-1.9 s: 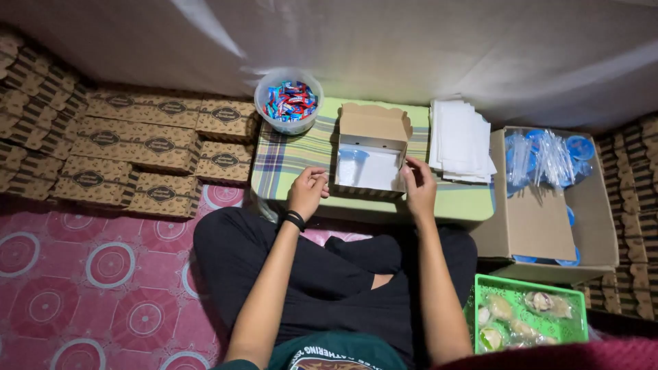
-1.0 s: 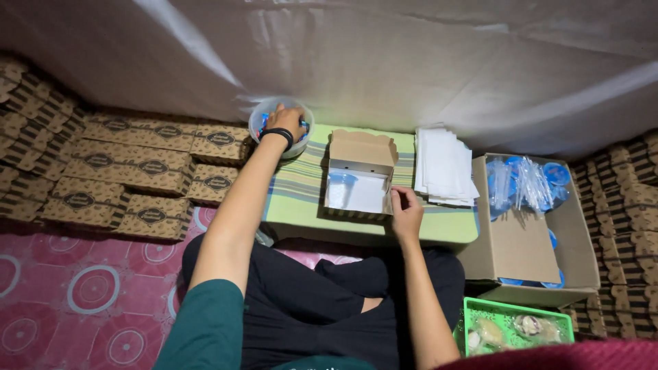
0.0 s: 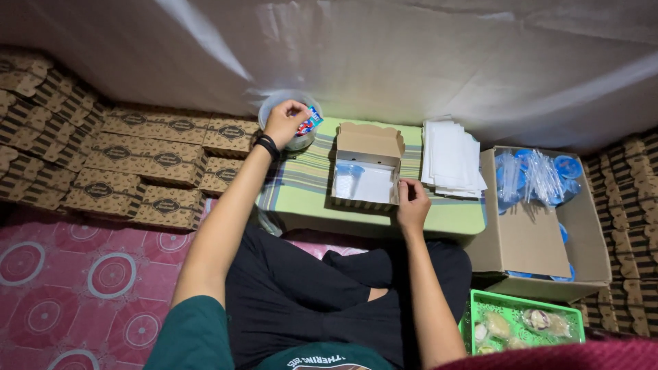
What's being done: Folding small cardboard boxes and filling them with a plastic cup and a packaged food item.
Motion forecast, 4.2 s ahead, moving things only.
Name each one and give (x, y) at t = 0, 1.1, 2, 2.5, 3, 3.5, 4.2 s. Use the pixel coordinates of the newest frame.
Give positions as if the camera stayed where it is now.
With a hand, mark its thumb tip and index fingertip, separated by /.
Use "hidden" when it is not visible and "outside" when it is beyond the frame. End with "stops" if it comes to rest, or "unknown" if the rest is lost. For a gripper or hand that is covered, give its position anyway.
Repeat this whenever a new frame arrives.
small blue wrapped candy: (311, 121) (346, 164) hidden hidden (349, 163) (364, 163) (365, 167)
left hand: (309, 114)/(308, 109) (336, 172)/(346, 159) (339, 165)/(334, 169) (339, 169)/(334, 170) (341, 160)/(345, 163) (345, 167)/(360, 164) (331, 170)/(343, 157)
right hand: (403, 183)/(400, 181) (404, 184)/(401, 181) (404, 184)/(401, 180) (403, 184)/(400, 181) (404, 183)/(401, 180) (379, 179)/(378, 172) (384, 162)/(373, 163)

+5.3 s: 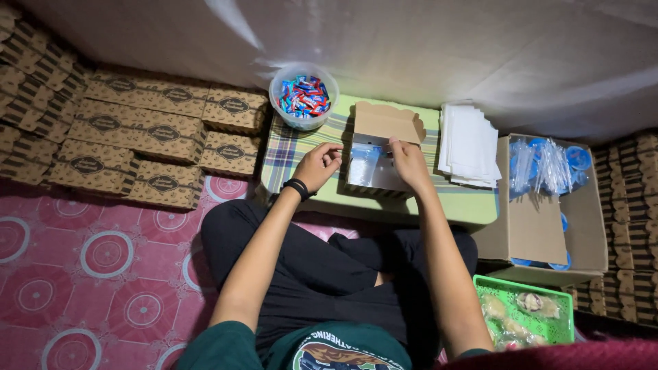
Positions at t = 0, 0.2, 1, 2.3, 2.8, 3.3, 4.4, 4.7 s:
small blue wrapped candy: (374, 151) (372, 150) (360, 148) stops
wrapped white and red steamed cake: hidden hidden hidden hidden hidden hidden (537, 348) (535, 326)
right hand: (392, 138)/(389, 156) (383, 136)/(377, 153) (368, 128)/(378, 147) (416, 153)/(414, 151) (419, 170)/(418, 164) (415, 173)/(414, 165) (524, 325)/(535, 330) (526, 309)/(531, 306)

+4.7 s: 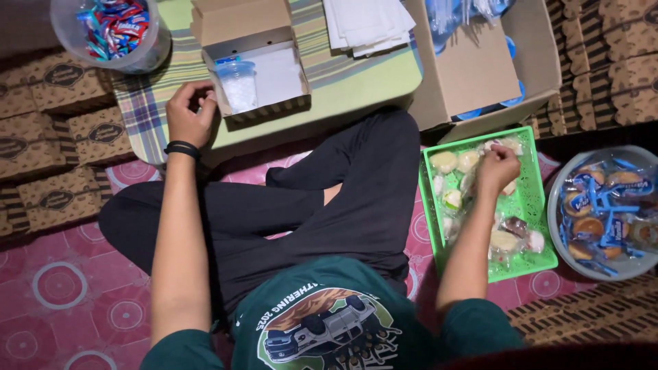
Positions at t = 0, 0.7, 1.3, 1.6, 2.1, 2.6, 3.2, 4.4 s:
wrapped white and red steamed cake: (501, 164) (502, 134) (328, 75) (260, 103) (255, 103) (268, 107) (261, 73) (286, 88)
left hand: (211, 96)/(213, 84) (210, 98)/(211, 87) (252, 107)/(259, 94) (272, 105)/(251, 74) (267, 105)/(254, 70) (275, 139)/(255, 76) (261, 94)/(255, 58) (271, 100)/(275, 70)
right hand: (489, 152)/(493, 147) (514, 140)/(519, 140) (344, 90)/(349, 92) (286, 117)/(276, 123) (261, 132)/(247, 79) (281, 132)/(264, 76) (277, 96)/(260, 51) (302, 87)/(296, 71)

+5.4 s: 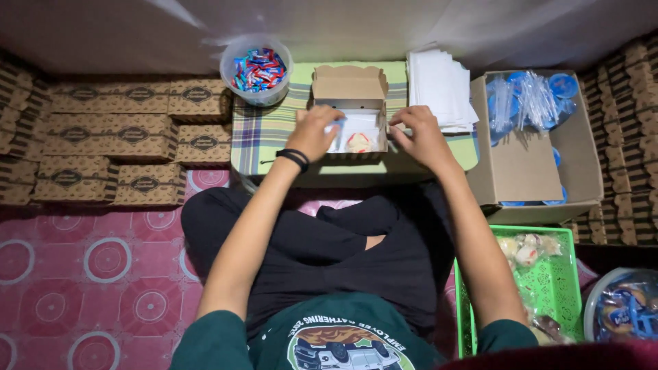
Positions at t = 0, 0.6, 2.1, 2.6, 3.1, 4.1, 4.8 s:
blue vanilla bun packet: hidden hidden (410, 150) (358, 149) (370, 125) (358, 109) (356, 113)
left hand: (334, 129)/(343, 118) (305, 132)/(307, 119) (352, 151)/(341, 136) (356, 133)/(351, 126) (345, 127)/(346, 128) (338, 108)/(334, 104) (334, 110)/(330, 107)
right hand: (393, 131)/(392, 126) (504, 214)/(502, 218) (406, 172)/(408, 130) (367, 138)/(371, 122) (383, 131)/(389, 127) (382, 107)/(386, 100) (376, 108)/(381, 103)

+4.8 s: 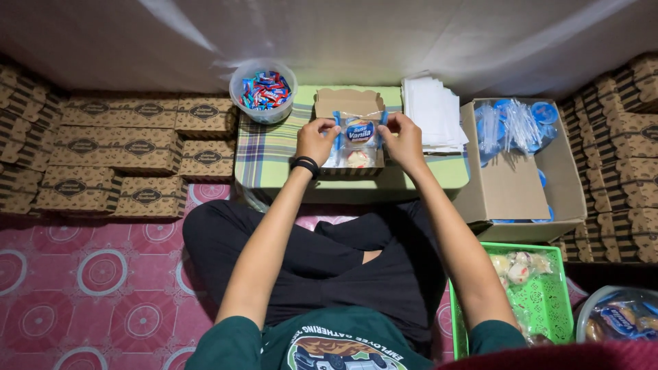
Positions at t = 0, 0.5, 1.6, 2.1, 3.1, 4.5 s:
left hand: (338, 129)/(335, 126) (345, 139)/(342, 130) (349, 142)/(353, 131) (338, 125)/(340, 119) (314, 106)/(309, 97) (321, 170)/(324, 141)
right hand: (379, 128)/(384, 123) (382, 138)/(389, 126) (370, 147)/(368, 130) (379, 127)/(378, 122) (380, 113)/(390, 97) (381, 174)/(379, 146)

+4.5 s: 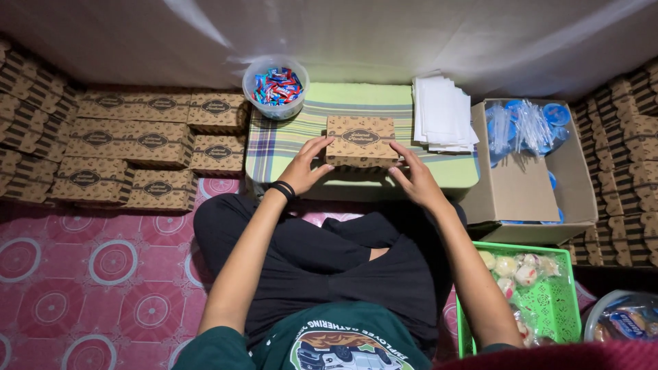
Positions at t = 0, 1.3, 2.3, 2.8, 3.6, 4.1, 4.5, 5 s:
left hand: (331, 167)/(334, 137) (325, 170)/(332, 144) (355, 168)/(354, 132) (349, 166)/(349, 135) (340, 152)/(322, 137) (339, 153)/(321, 140) (338, 152)/(320, 141) (339, 154)/(324, 148)
right hand: (390, 171)/(389, 143) (388, 174)/(388, 147) (357, 167)/(359, 136) (364, 164)/(369, 138) (373, 157)/(392, 148) (377, 161)/(393, 155) (378, 159)/(392, 154) (381, 158)/(387, 153)

